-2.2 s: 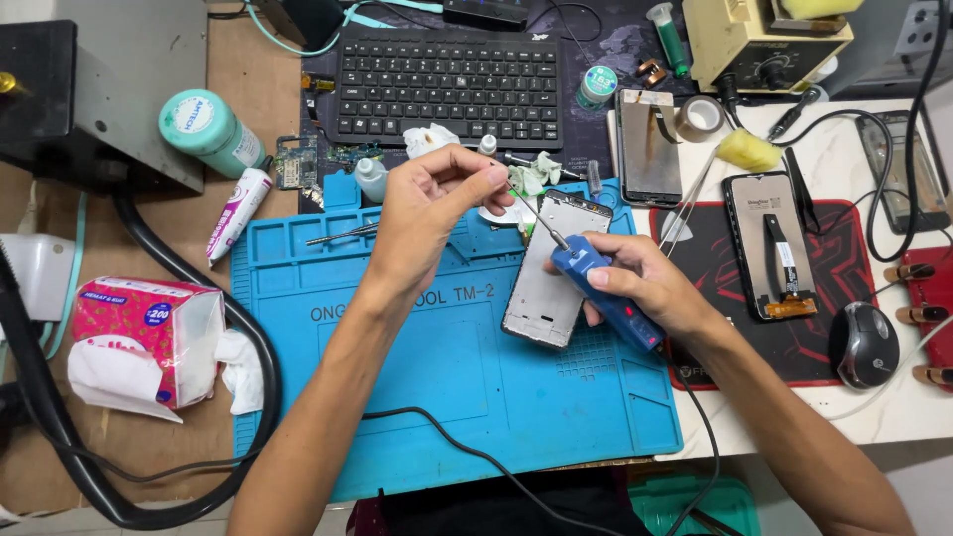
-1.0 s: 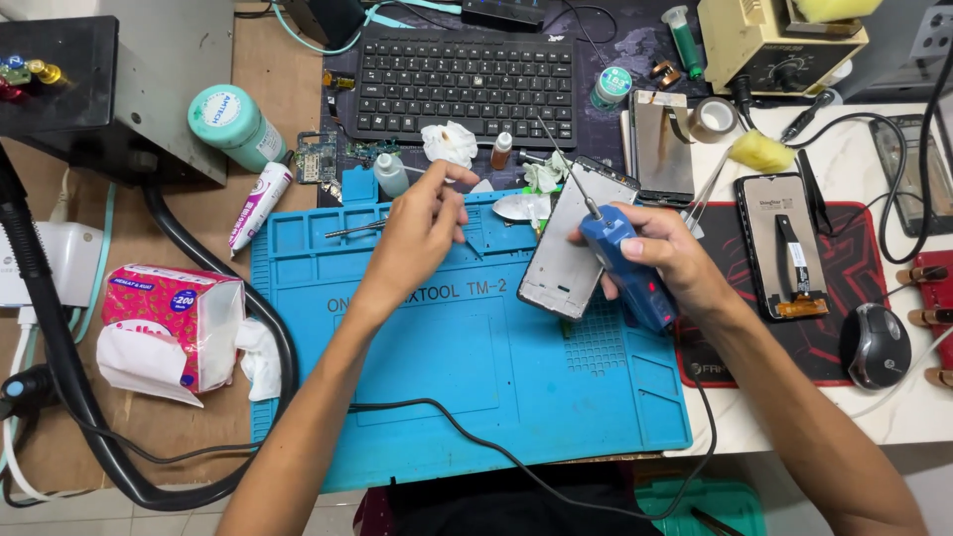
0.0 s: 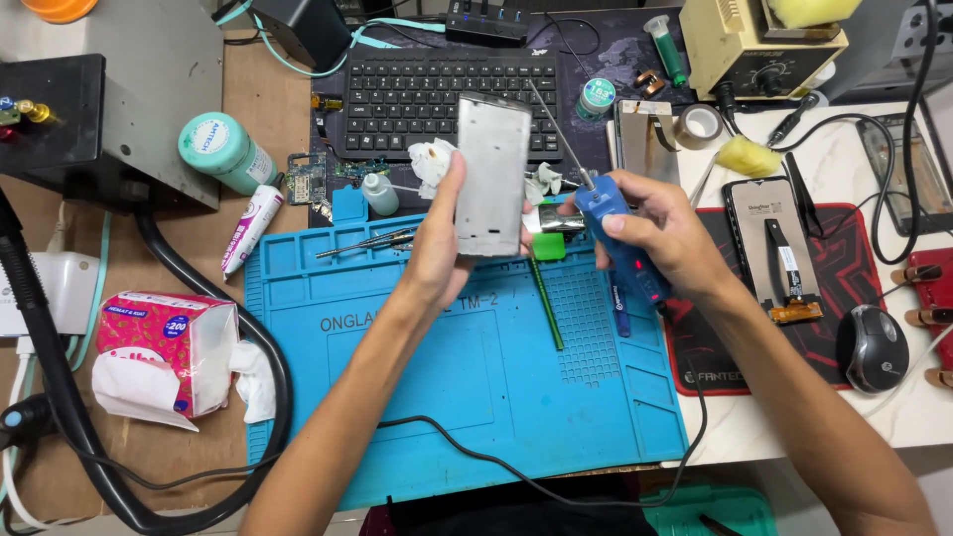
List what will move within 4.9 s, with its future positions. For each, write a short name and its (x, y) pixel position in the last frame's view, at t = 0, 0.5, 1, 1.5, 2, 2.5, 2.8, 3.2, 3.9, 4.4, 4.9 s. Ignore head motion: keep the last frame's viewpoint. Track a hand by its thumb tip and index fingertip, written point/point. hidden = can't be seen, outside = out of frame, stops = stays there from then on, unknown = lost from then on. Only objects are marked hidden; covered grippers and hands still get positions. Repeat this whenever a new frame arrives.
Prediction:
silver phone frame with black edges: (491, 176) (427, 168) (442, 174) (435, 177) (416, 183) (388, 186) (386, 189) (397, 195) (415, 199) (419, 201) (443, 208)
blue corded rotary glue remover tool: (622, 241) (593, 263) (593, 266) (588, 275) (581, 278) (578, 285) (577, 286) (575, 285) (577, 280) stops
left hand: (456, 158)/(523, 179) (458, 210)/(397, 140) (463, 223)/(414, 150) (456, 224)/(407, 157) (441, 222)/(380, 162) (429, 227)/(359, 162) (429, 231)/(356, 168) (442, 233)/(367, 172) (455, 239)/(387, 173) (457, 243)/(387, 175) (478, 245)/(417, 177)
right hand: (599, 222)/(573, 204) (566, 288)/(576, 240) (565, 290)/(578, 243) (561, 297)/(573, 251) (552, 305)/(567, 257) (548, 314)/(564, 266) (547, 311)/(561, 263) (546, 310)/(561, 261) (545, 306)/(562, 254) (546, 306)/(563, 256) (549, 299)/(567, 250)

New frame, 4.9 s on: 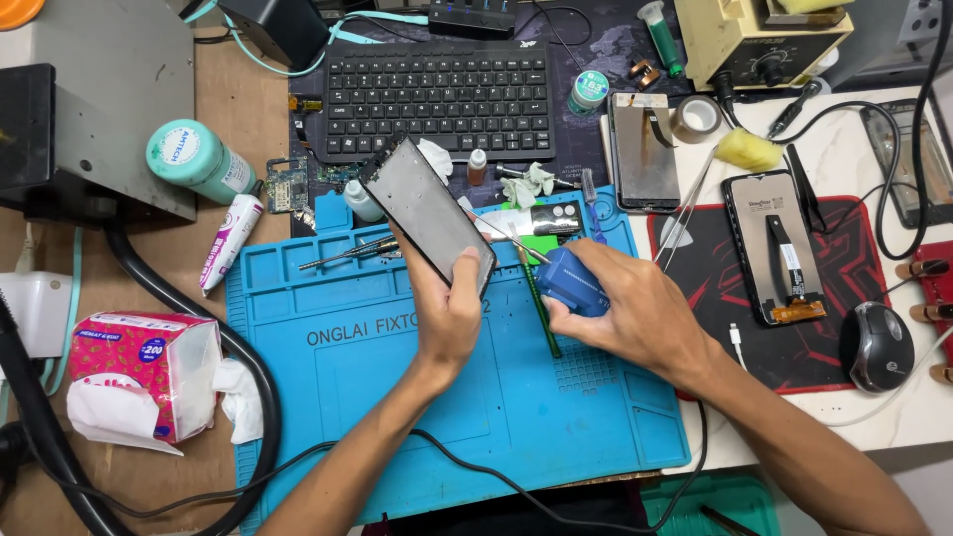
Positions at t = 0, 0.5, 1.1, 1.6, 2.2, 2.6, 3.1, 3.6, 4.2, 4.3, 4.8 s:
silver phone frame with black edges: (427, 217) (429, 221) (440, 220) (441, 221) (450, 222) (458, 226) (468, 231) (481, 235) (479, 235) (461, 225) (366, 183)
blue corded rotary glue remover tool: (573, 283) (574, 284) (576, 282) (577, 282) (579, 277) (582, 276) (586, 273) (592, 268) (596, 264) (597, 261) (585, 273)
left hand: (466, 255)/(399, 185) (467, 255)/(411, 186) (471, 261)/(436, 198) (473, 262)/(445, 205) (479, 270)/(454, 212) (485, 274)/(453, 212) (497, 278)/(476, 217) (505, 284)/(496, 232) (499, 283)/(474, 219) (490, 272)/(457, 199) (410, 216)/(382, 162)
right hand: (543, 309)/(560, 256) (545, 311)/(561, 257) (545, 305)/(563, 252) (545, 306)/(563, 252) (548, 301)/(566, 249) (550, 297)/(570, 244) (554, 293)/(573, 242) (559, 288)/(580, 237) (564, 285)/(585, 234) (567, 280)/(587, 229) (562, 295)/(565, 239)

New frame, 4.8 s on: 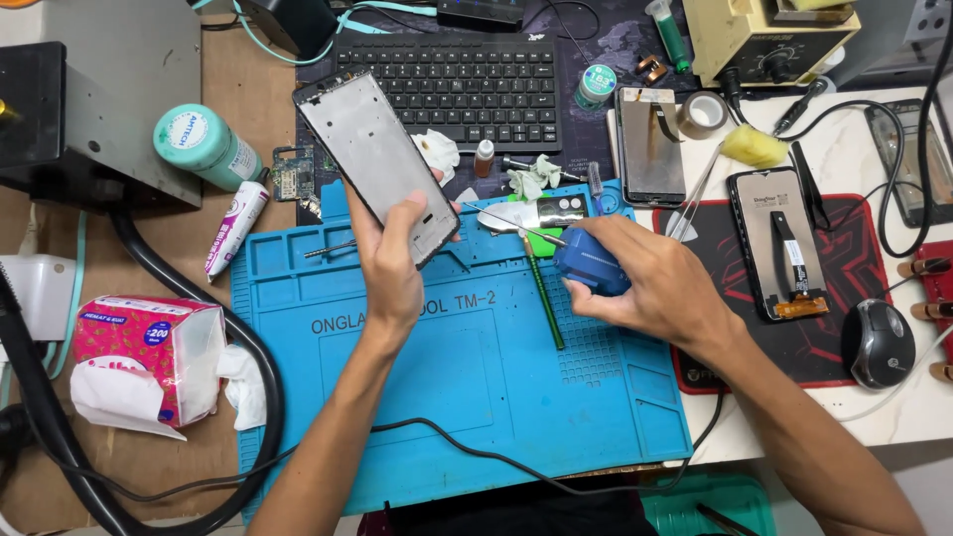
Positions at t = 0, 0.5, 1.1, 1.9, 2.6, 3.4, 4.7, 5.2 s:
silver phone frame with black edges: (377, 168) (382, 163) (391, 163) (395, 163) (406, 173) (430, 174) (428, 177) (410, 175)
blue corded rotary glue remover tool: (593, 264) (588, 275) (589, 278) (588, 277) (592, 272) (594, 273) (588, 279) (586, 284)
left hand: (420, 202)/(393, 148) (405, 188)/(416, 164) (418, 196)/(429, 176) (426, 196)/(433, 178) (373, 183)/(445, 182) (416, 201)/(440, 156) (412, 203)/(435, 155) (394, 199)/(411, 149)
right hand: (569, 285)/(573, 229) (566, 300)/(567, 247) (567, 305)/(567, 250) (565, 302)/(568, 248) (566, 296)/(573, 243) (567, 297)/(573, 246) (565, 305)/(571, 252) (565, 309)/(570, 257)

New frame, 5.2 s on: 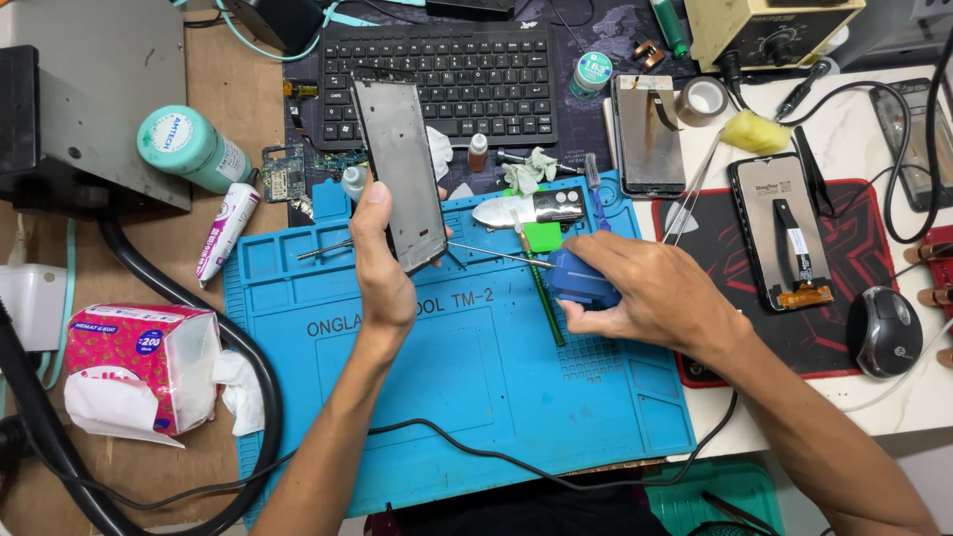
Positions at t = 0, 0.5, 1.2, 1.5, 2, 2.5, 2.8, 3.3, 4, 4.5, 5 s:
silver phone frame with black edges: (401, 174) (400, 174) (443, 184) (439, 185) (433, 182) (438, 185) (433, 183) (430, 185) (421, 181) (412, 181) (393, 175)
blue corded rotary glue remover tool: (584, 280) (587, 275) (602, 251) (601, 255) (597, 258) (600, 255) (599, 257) (597, 260) (594, 267) stops
left hand: (384, 201)/(401, 147) (378, 192)/(427, 170) (419, 206)/(456, 162) (416, 206)/(447, 156) (410, 203)/(432, 152) (411, 204)/(439, 153) (410, 202)/(436, 153) (408, 202)/(431, 152) (398, 201)/(418, 150) (390, 199)/(420, 155) (374, 192)/(430, 171)
right hand: (563, 307)/(568, 253) (565, 301)/(570, 246) (574, 276)/(588, 221) (574, 278)/(586, 225) (572, 283)/(583, 229) (572, 280)/(585, 227) (571, 283)/(583, 230) (570, 284)/(583, 231) (567, 293)/(576, 239) (567, 298)/(572, 246) (575, 295)/(570, 245)

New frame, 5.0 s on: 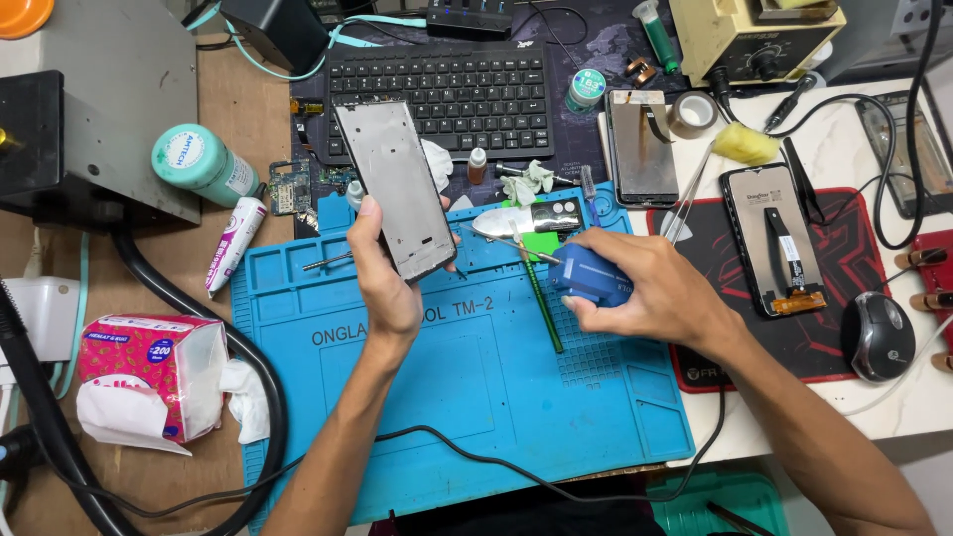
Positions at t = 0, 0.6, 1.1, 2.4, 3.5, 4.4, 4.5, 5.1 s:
silver phone frame with black edges: (395, 188) (534, 257) (537, 295) (526, 308) (533, 300) (529, 310) stops
blue corded rotary glue remover tool: (590, 277) (606, 290) (598, 307) (583, 310) (592, 306) (587, 314) stops
left hand: (376, 204)/(430, 184) (541, 272)/(547, 240) (502, 227)/(506, 213) (399, 201)/(405, 211) (449, 216)/(448, 188) (437, 219)/(451, 218) (438, 220)/(451, 219) (431, 215)/(442, 213)
right hand: (571, 302)/(566, 254) (598, 276)/(551, 258) (569, 295)/(540, 285) (566, 298)/(532, 296) (577, 295)/(542, 290) (566, 305)/(533, 301) stops

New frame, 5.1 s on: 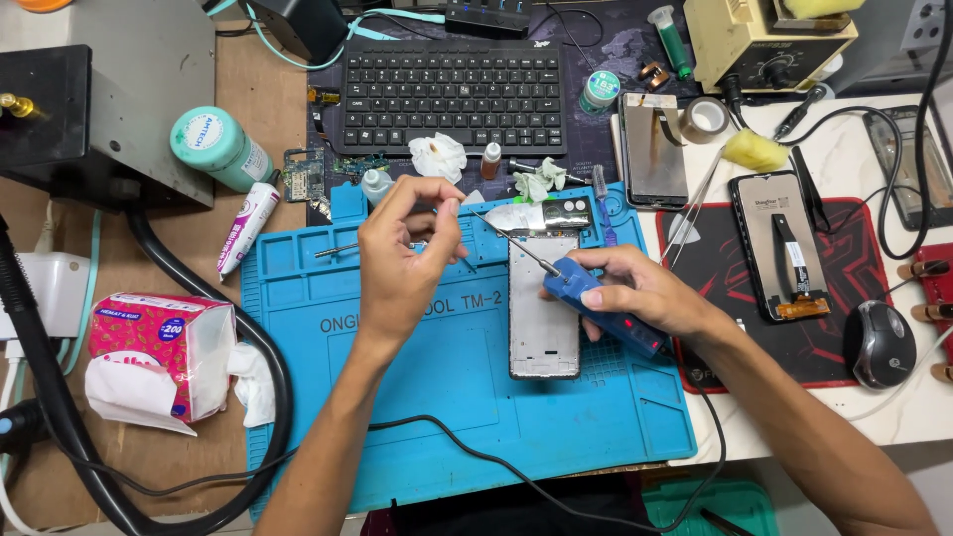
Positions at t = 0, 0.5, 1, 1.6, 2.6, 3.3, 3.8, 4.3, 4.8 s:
silver phone frame with black edges: (543, 304) (549, 290) (555, 271) (455, 179) (414, 204) (446, 251) (434, 248) stops
blue corded rotary glue remover tool: (602, 308) (610, 298) (616, 287) (617, 276) (599, 253) (588, 267) stops
left hand: (449, 203)/(461, 201) (429, 211)/(441, 231) (474, 218)/(464, 251) (484, 214)/(462, 176) (462, 203)/(442, 159) (497, 223)/(458, 200) (503, 219)/(456, 193) (490, 221)/(449, 206) (506, 224)/(462, 201)
right hand: (582, 298)/(544, 291) (596, 285)/(557, 281) (615, 273)/(571, 263) (604, 270)/(572, 243) (572, 276)/(582, 230) (560, 287)/(569, 249) stops

